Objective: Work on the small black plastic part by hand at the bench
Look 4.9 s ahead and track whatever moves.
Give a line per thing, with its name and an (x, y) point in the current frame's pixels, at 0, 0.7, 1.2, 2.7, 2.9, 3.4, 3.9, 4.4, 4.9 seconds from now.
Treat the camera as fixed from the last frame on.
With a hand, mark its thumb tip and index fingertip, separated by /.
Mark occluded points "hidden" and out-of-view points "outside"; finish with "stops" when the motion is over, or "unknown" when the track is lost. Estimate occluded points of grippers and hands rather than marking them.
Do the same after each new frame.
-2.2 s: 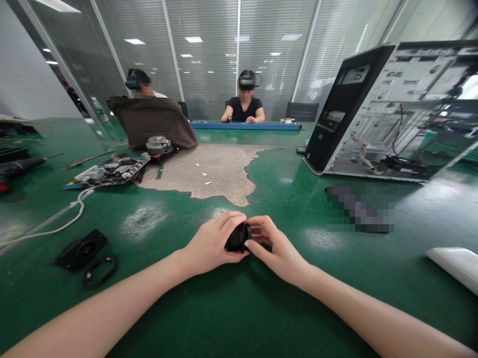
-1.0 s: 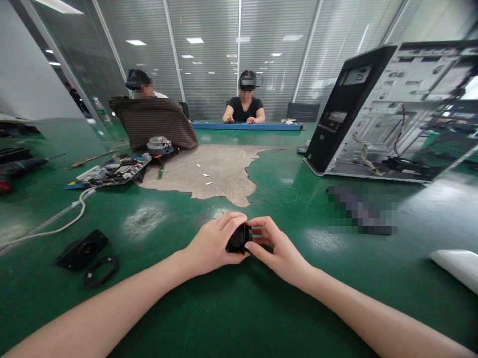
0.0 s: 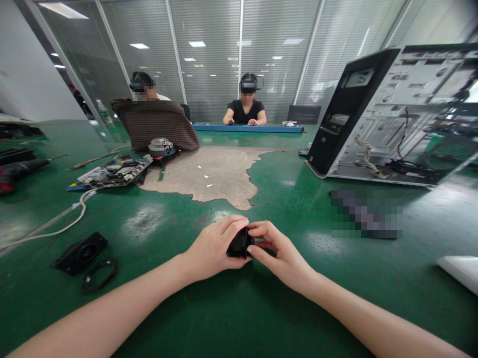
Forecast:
small black screw-on ring: (252, 240) (251, 237) (258, 232) (250, 237) stops
right hand: (252, 250)/(250, 238) (252, 249)/(248, 229) (257, 242)/(256, 227) (250, 246)/(251, 237) (250, 243)/(250, 232) (251, 247)/(250, 237) (248, 249)/(247, 231) (248, 250)/(247, 234) (249, 247)/(246, 228)

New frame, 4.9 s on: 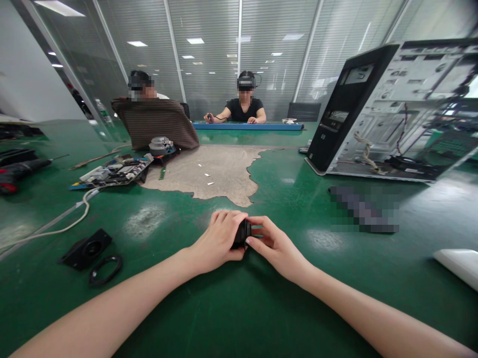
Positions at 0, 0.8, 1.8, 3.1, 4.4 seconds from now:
left hand: (240, 246)/(250, 218) (241, 245)/(246, 217) (242, 246)/(245, 229) (241, 245)/(252, 213) (242, 244)/(252, 216)

